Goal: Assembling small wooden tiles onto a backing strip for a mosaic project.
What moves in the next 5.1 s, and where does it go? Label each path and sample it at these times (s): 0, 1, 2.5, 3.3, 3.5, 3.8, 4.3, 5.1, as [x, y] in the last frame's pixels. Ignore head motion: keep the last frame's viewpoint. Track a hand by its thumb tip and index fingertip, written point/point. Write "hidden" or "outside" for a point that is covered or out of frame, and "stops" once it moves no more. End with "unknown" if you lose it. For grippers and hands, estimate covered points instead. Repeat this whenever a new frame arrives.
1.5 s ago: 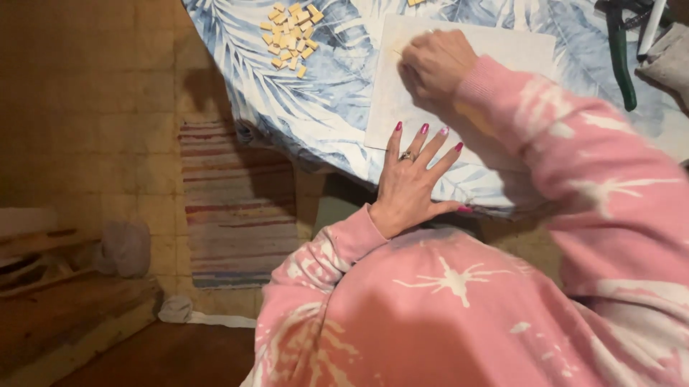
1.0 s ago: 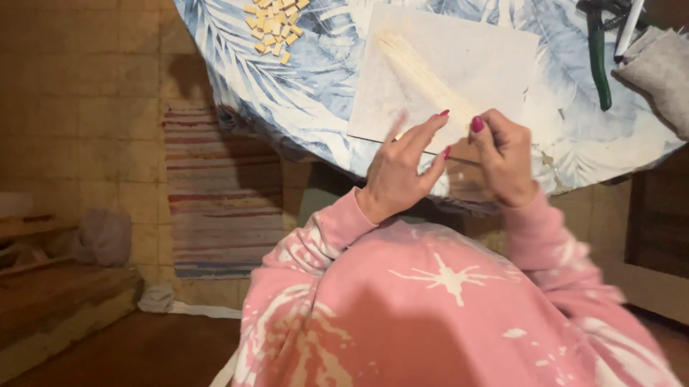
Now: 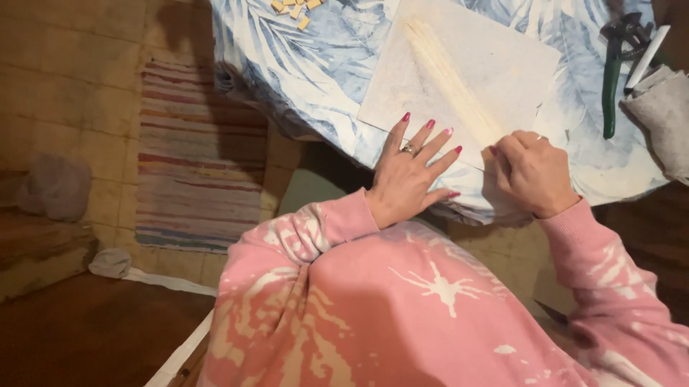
small wooden tile: [488, 154] [485, 137] hidden hidden hidden [466, 149] [451, 146] hidden
left hand: [453, 191]/[459, 147] [450, 204]/[454, 150] [440, 226]/[453, 159] [441, 225]/[449, 151] [449, 222]/[453, 151] [452, 169]/[460, 125] [448, 162]/[456, 127] [444, 211]/[446, 150]
right hand: [496, 147]/[504, 151] [488, 126]/[487, 137] [411, 88]/[421, 87] [455, 126]/[457, 120] [497, 158]/[502, 159] [473, 138]/[467, 149] [461, 141]/[458, 147] [417, 93]/[419, 87]

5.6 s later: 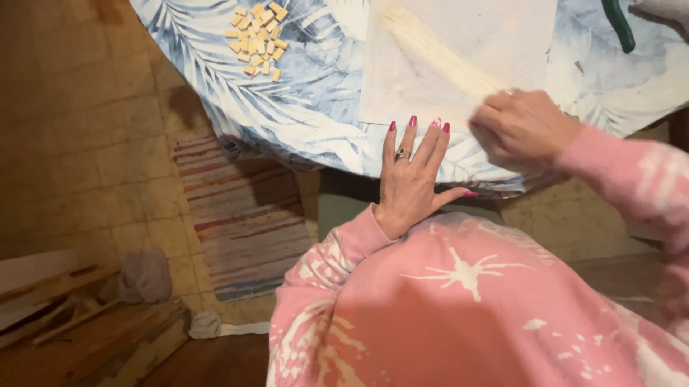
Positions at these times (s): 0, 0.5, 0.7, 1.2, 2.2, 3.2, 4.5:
small wooden tile: hidden hidden hidden [442, 134] [442, 139] [445, 147] [441, 148]
left hand: [469, 194]/[445, 126] [467, 197]/[445, 130] [466, 179]/[446, 125] [436, 155]/[443, 119] [445, 153]/[441, 127] [442, 160]/[444, 130] [433, 161]/[439, 138]
right hand: [474, 125]/[479, 122] [474, 135]/[479, 127] [491, 136]/[505, 135] [450, 127]/[445, 133] [447, 133]/[443, 140] [458, 135]/[443, 149] [449, 147]/[449, 155]

